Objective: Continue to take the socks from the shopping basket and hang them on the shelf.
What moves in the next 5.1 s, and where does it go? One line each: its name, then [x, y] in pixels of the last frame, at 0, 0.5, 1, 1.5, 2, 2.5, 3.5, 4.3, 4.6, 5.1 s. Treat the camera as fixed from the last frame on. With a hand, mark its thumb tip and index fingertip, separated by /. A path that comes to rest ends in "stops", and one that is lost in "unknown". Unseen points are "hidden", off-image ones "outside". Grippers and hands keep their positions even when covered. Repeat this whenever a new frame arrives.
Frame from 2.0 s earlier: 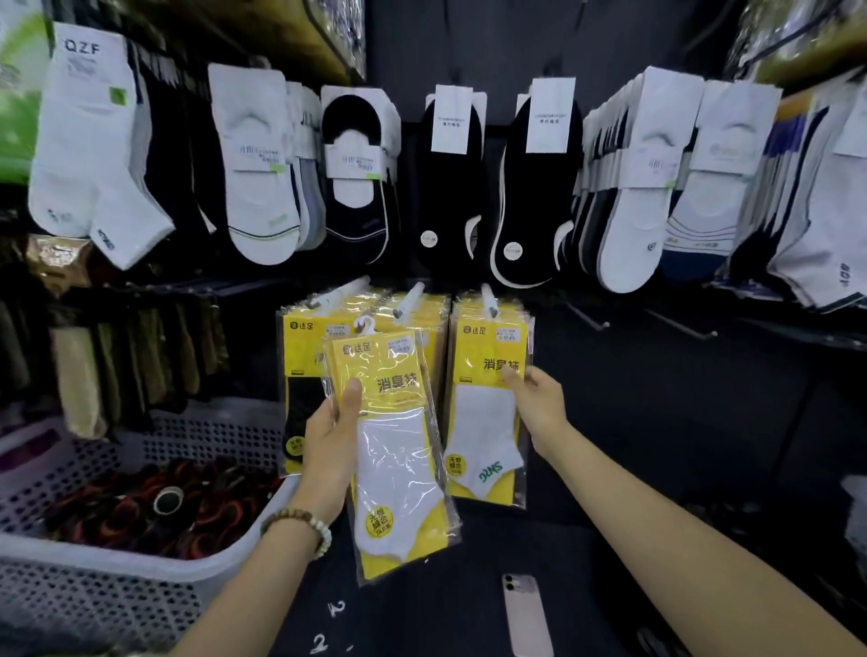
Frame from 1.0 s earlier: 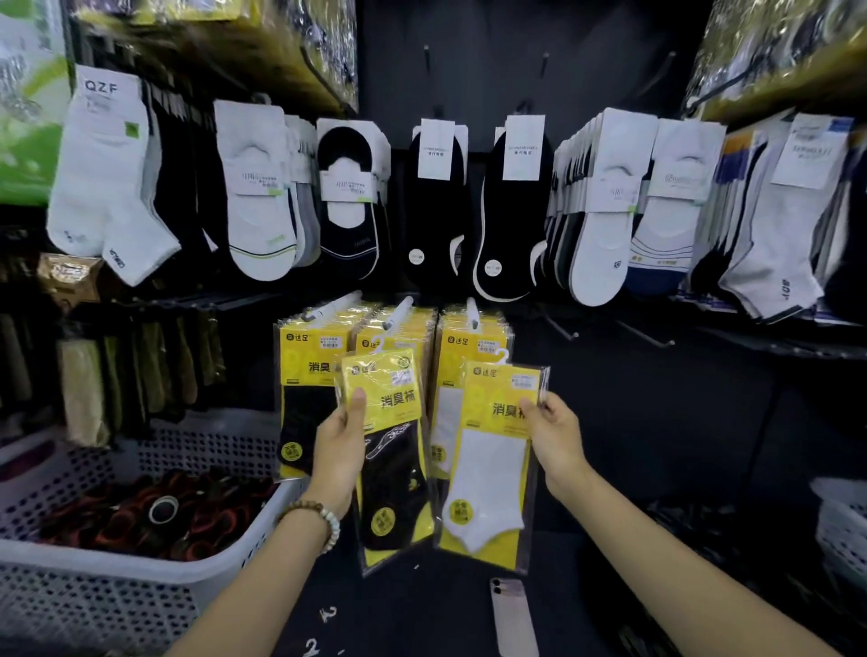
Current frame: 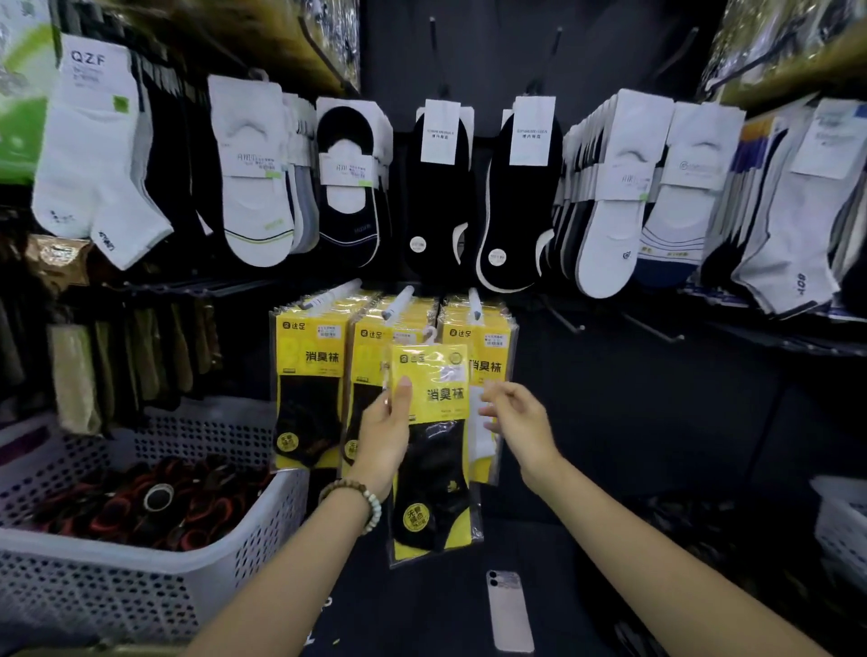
black sock pack with small yellow emblem: [432, 451] [493, 419] [472, 401] [464, 360] stops
black sock pack with red logo: hidden hidden hidden outside outside outside [844, 644] [601, 388] [618, 376] [618, 376]
grey sock pack: hidden hidden hidden hidden hidden hidden [527, 529] [481, 451] [481, 477] [498, 556]
left hand: [407, 378]/[421, 386] [450, 381]/[447, 369] [439, 420]/[433, 410] outside outside outside [542, 441]/[536, 440] [463, 375]/[465, 377] [477, 398]/[479, 399] [519, 464]/[502, 460]
right hand: [486, 383]/[481, 388] [514, 357]/[507, 362] [497, 409]/[510, 411] outside outside outside [604, 461]/[594, 450] [574, 371]/[570, 372] [584, 386]/[589, 379] [558, 407]/[554, 415]

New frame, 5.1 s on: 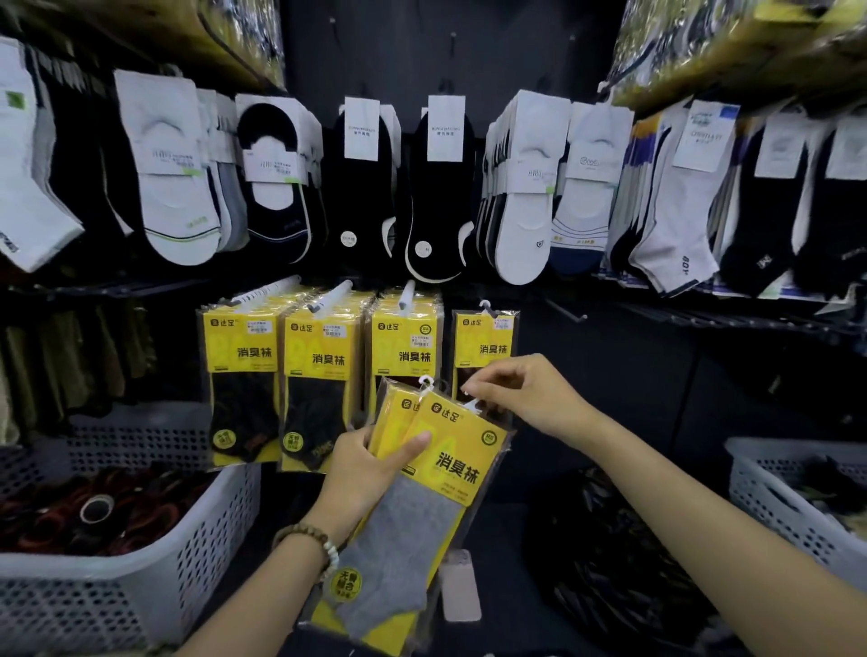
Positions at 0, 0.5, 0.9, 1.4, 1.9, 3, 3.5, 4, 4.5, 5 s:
grey sock pack: [410, 522] [420, 515] [465, 476] [493, 395] [481, 371] hidden hidden hidden hidden hidden
black sock pack with red logo: hidden hidden [407, 466] [386, 411] [404, 450] [476, 388] [482, 324] [482, 324] [482, 324] hidden
black sock pack with red logo: hidden hidden hidden hidden hidden [397, 444] [429, 482] [452, 472] [502, 429] [484, 392]
left hand: [429, 437]/[420, 437] [426, 423]/[420, 427] [412, 388]/[419, 416] [365, 354]/[348, 391] [396, 382]/[399, 394] [384, 360]/[390, 395] [438, 389]/[452, 399] [466, 378]/[481, 390] [477, 355]/[474, 347] [477, 358]/[459, 336]
right hand: [465, 384]/[461, 391] [470, 369]/[465, 371] [496, 389]/[487, 385] [501, 331]/[494, 328] [497, 380]/[488, 390] [502, 340]/[501, 340] [471, 349]/[457, 351] [499, 346]/[490, 341] [527, 350]/[521, 345] [506, 348]/[512, 355]

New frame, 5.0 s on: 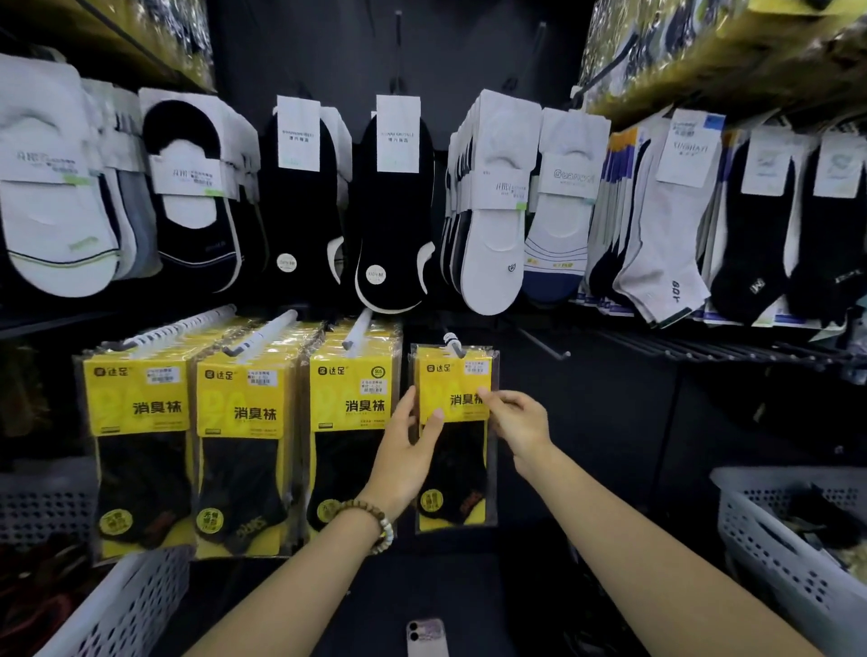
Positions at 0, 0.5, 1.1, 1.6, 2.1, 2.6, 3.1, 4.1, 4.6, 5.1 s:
white sock pack with green logo: hidden hidden outside outside outside outside hidden outside [442, 482] [436, 428]
white sock pack with green logo: hidden hidden hidden hidden hidden hidden hidden [333, 630] [322, 519] [372, 552]
left hand: [442, 406]/[420, 378] outside/[384, 648] outside outside outside [395, 654]/[396, 630] [369, 633]/[363, 615] [325, 492]/[331, 540] [300, 401]/[263, 452] [359, 428]/[344, 476]
right hand: [477, 391]/[484, 396] outside outside outside outside [452, 601]/[468, 568] [409, 553]/[408, 560] [482, 482]/[472, 474] [469, 375]/[467, 375] [419, 425]/[424, 425]

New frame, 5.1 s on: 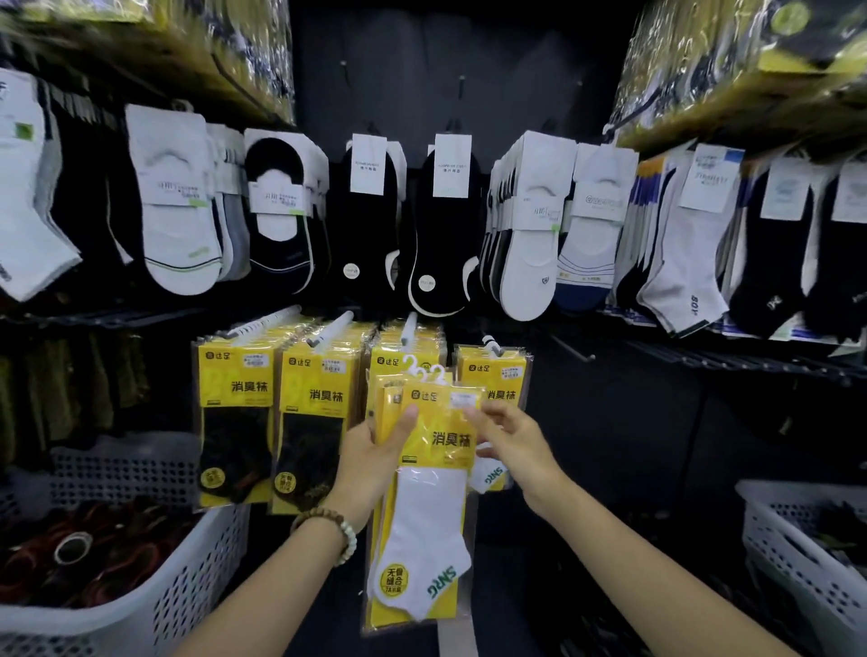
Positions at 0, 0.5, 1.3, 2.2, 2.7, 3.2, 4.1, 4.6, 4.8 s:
white sock pack with green logo: [427, 504] [445, 530] [433, 542] [521, 457] [484, 428] [501, 385] hidden hidden hidden
white sock pack with red logo: hidden hidden hidden [391, 469] [379, 492] [437, 525] [488, 425] [490, 369] [490, 369]
grey sock pack: hidden hidden hidden hidden hidden hidden [408, 474] [483, 489] [516, 469]
left hand: [418, 406]/[405, 444] [435, 423]/[427, 418] [423, 424]/[417, 421] [374, 375]/[373, 403] [391, 394]/[385, 401] [410, 398]/[414, 434] [397, 394]/[401, 432] [477, 403]/[484, 411] [497, 404]/[481, 393]
right hand: [464, 408]/[467, 409] [477, 430]/[486, 419] [473, 391]/[475, 403] [530, 371]/[527, 369] [509, 395]/[517, 399] [482, 415]/[476, 411] [510, 378]/[525, 387] [504, 411]/[498, 403] [544, 398]/[536, 392]

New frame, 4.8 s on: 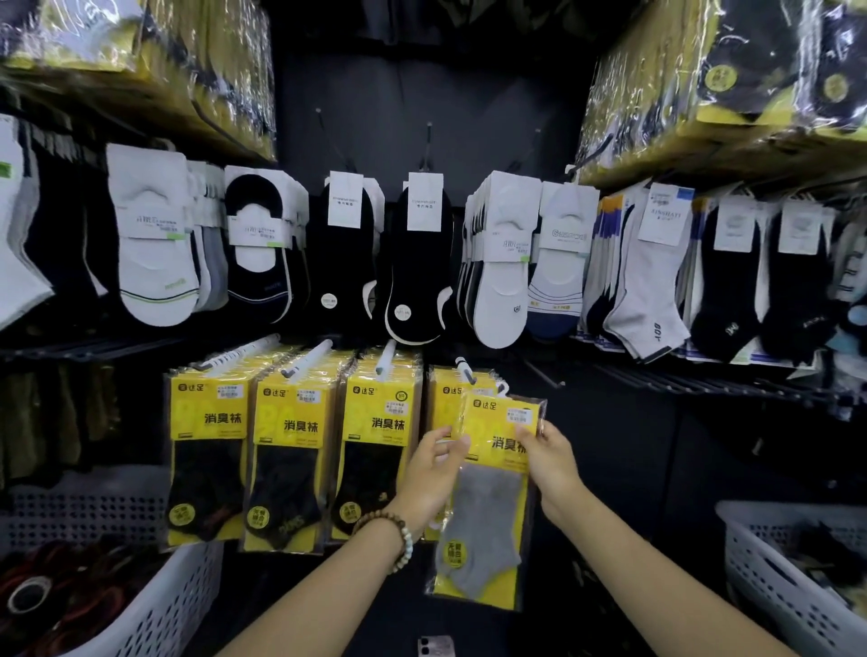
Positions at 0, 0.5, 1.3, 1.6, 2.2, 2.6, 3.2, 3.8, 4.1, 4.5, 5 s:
grey sock pack: [488, 499] [463, 460] [470, 413] stops
white sock pack with green logo: hidden hidden outside outside outside outside outside outside outside outside [374, 514]
black sock pack with red logo: hidden hidden hidden hidden hidden outside outside outside outside outside [469, 545]
left hand: [469, 432]/[455, 421] [438, 440]/[426, 432] outside outside outside outside outside outside outside [421, 650]/[416, 647] [362, 473]/[376, 491]
right hand: [516, 425]/[509, 420] [483, 432]/[496, 434] outside outside outside outside outside outside outside [470, 631]/[469, 627] [494, 476]/[485, 473]

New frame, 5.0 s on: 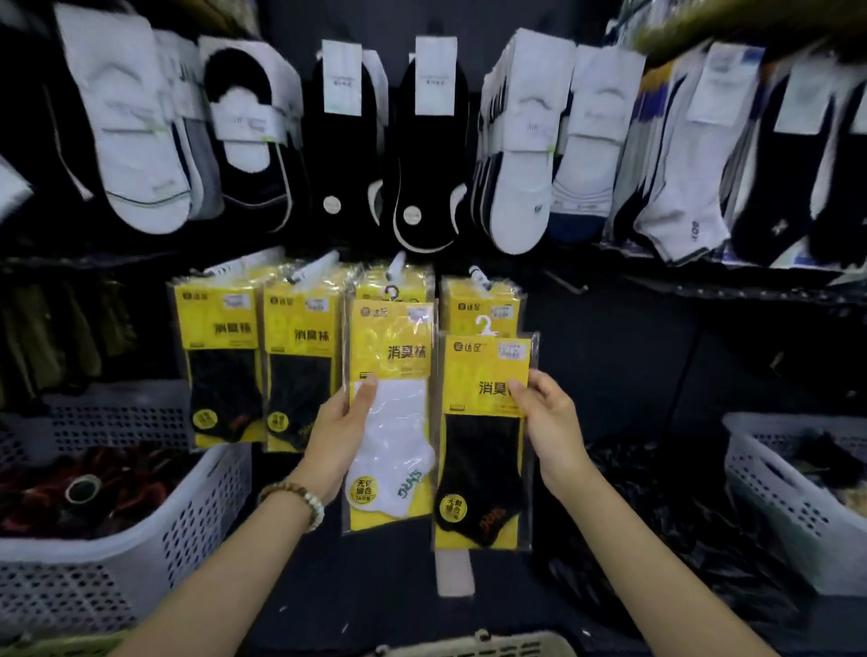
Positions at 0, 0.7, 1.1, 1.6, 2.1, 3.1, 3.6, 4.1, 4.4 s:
white sock pack with green logo: [389, 413] [394, 419] [388, 424] [400, 424] [377, 405] [461, 426] [492, 374] [489, 360] [489, 360]
black sock pack with red logo: [484, 442] [441, 502] [439, 507] [460, 482] [482, 384] [478, 298] [478, 298] hidden hidden
plain black sock pack: hidden hidden hidden hidden hidden [394, 392] [386, 375] [427, 392] [478, 412]
left hand: [375, 374]/[390, 393] [420, 400]/[414, 386] [416, 401]/[410, 388] [417, 374]/[415, 368] [358, 335]/[370, 334] [381, 344]/[390, 368] [370, 330]/[382, 338] [415, 343]/[427, 345] [464, 359]/[474, 363]
right hand: [509, 379]/[500, 376] [467, 368]/[465, 366] [459, 369]/[459, 370] [480, 379]/[479, 368] [499, 305]/[495, 304] [502, 358]/[496, 360] [507, 317]/[506, 316] [508, 329]/[503, 339] [509, 348]/[503, 346]

